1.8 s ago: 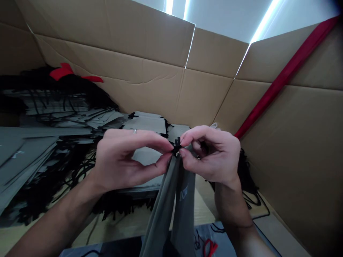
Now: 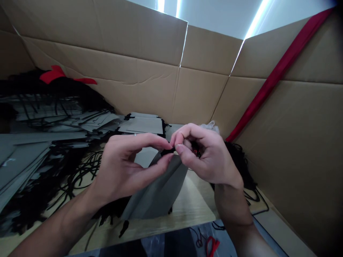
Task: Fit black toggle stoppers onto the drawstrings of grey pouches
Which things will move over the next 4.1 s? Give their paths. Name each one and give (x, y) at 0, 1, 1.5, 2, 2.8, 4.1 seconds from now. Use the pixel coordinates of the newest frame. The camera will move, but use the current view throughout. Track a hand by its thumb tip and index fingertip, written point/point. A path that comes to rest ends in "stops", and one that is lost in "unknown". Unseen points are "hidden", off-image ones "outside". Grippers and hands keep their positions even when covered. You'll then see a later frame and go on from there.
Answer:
grey INTEX pouch with black drawstring: (158, 191) (159, 184) (167, 192) (156, 195) (149, 212) (171, 205)
left hand: (172, 157)/(172, 150) (173, 151)/(177, 152) (171, 157)/(176, 161) (167, 157)/(169, 166) (176, 154)/(174, 166) (175, 165)/(179, 179)
right hand: (174, 149)/(174, 149) (173, 153)/(179, 144) (164, 167)/(170, 154) (167, 170)/(171, 149) (171, 146)/(178, 151) (174, 173)/(179, 161)

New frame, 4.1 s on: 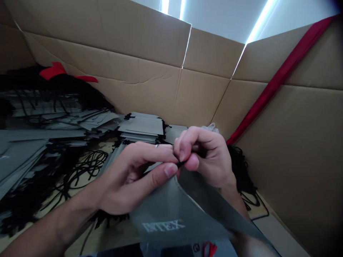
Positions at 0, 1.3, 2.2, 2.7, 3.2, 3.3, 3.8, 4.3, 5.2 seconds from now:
grey INTEX pouch with black drawstring: (174, 211) (170, 189) (164, 220) (168, 216) (173, 216) (173, 216) (170, 213) (181, 192) (175, 211)
left hand: (178, 167)/(181, 182) (177, 157)/(174, 174) (175, 155)/(174, 176) (179, 157)/(178, 175) (177, 159)/(173, 175) (177, 162)/(168, 179) (175, 163)/(168, 181) (175, 155)/(175, 164) (172, 156)/(177, 164)
right hand: (178, 176)/(183, 164) (168, 159)/(176, 154) (178, 159)/(182, 144) (176, 154)/(177, 148) (182, 144)/(181, 151) (184, 145)/(183, 152) (176, 161)/(181, 152) (168, 164)/(176, 156) (176, 169)/(181, 150)

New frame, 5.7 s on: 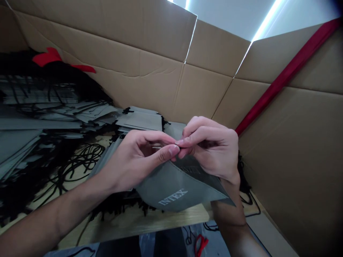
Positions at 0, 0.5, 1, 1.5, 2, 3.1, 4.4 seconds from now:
grey INTEX pouch with black drawstring: (177, 187) (183, 190) (180, 193) (173, 209) (177, 191) (160, 175) (167, 178)
small black and red hand tool: hidden hidden hidden hidden (191, 148) hidden (205, 148)
left hand: (186, 152)/(185, 157) (180, 159)/(189, 164) (180, 142)/(179, 142) (183, 146)/(175, 135) (171, 140)/(175, 134) (178, 141)/(173, 134) (175, 147)/(173, 140)
right hand: (172, 150)/(179, 151) (179, 143)/(179, 155) (200, 129)/(198, 116) (191, 132)/(195, 132) (186, 130)/(189, 126) (183, 140)/(182, 153) (179, 151)/(185, 141)

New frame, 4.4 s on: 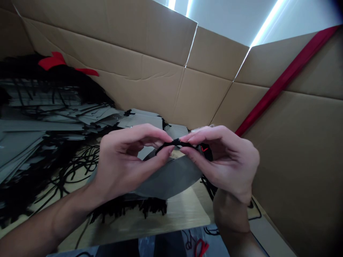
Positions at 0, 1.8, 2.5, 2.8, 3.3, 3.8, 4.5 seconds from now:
grey INTEX pouch with black drawstring: (169, 180) (212, 182) (183, 199) (177, 207) (174, 204) (179, 192) (170, 213)
small black and red hand tool: (206, 151) hidden (201, 148) (199, 148) (197, 151) (197, 151) (191, 159)
left hand: (176, 150)/(175, 143) (172, 161)/(188, 138) (181, 153)/(179, 150) (176, 147)/(175, 157) (178, 151)/(171, 150) (169, 157)/(172, 157) (163, 166)/(169, 168)
right hand: (180, 154)/(186, 145) (190, 132)/(184, 134) (172, 157)/(183, 143) (175, 151)/(177, 148) (176, 154)/(175, 152) (180, 157)/(178, 155) (178, 168)/(174, 167)

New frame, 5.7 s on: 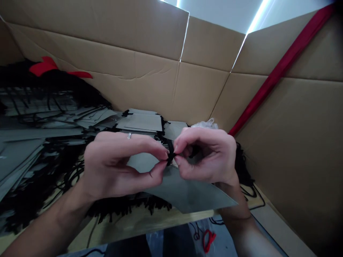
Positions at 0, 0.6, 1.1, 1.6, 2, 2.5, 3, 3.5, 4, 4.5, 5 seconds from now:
grey INTEX pouch with black drawstring: (185, 193) (192, 192) (191, 190) (187, 194) (187, 194) (189, 197) (196, 201) (192, 199) (185, 199) (185, 199) (190, 195)
small black and red hand tool: (195, 150) (196, 150) (195, 151) (192, 148) (193, 145) (197, 145) (199, 145) (198, 144) (197, 148) (193, 148) (198, 148)
left hand: (165, 157)/(166, 159) (165, 157)/(169, 158) (166, 155)/(166, 157) (163, 157)/(167, 156) (163, 153)/(167, 153) (165, 151)/(168, 150) (173, 158)/(174, 149) (172, 155)/(175, 152) (170, 149)/(170, 144) (166, 147)/(173, 150) (168, 152)/(178, 149)
right hand: (177, 159)/(177, 158) (180, 155)/(175, 157) (177, 155)/(177, 154) (177, 150)/(175, 153) (176, 151)/(177, 150) (175, 148)/(180, 144) (171, 155)/(185, 140) (176, 143)/(186, 141) (177, 150)/(179, 146) (177, 148)/(174, 151) (181, 146)/(179, 149)

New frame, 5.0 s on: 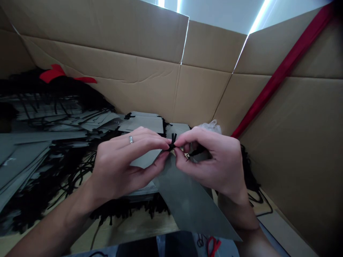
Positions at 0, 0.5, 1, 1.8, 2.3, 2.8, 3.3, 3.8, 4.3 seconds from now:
grey INTEX pouch with black drawstring: (188, 200) (189, 200) (192, 211) (189, 207) (182, 199) (180, 201) (178, 205) (178, 199) (177, 205)
small black and red hand tool: (196, 151) (193, 154) (198, 151) (203, 144) (201, 147) (202, 146) (202, 146) (197, 148) (194, 151)
left hand: (166, 154)/(175, 152) (167, 156)/(172, 158) (168, 160)/(171, 164) (176, 160)/(180, 157) (178, 167)/(177, 163) (177, 165)/(179, 156) (175, 164)/(178, 158) (178, 164)/(176, 167) (177, 169)/(174, 172)
right hand: (179, 149)/(177, 152) (178, 149)/(174, 153) (182, 157)/(182, 156) (179, 150)/(186, 147) (180, 155)/(187, 150) (180, 152)/(188, 149) (180, 152)/(187, 149) (176, 155)/(182, 153) (175, 157)/(177, 157)

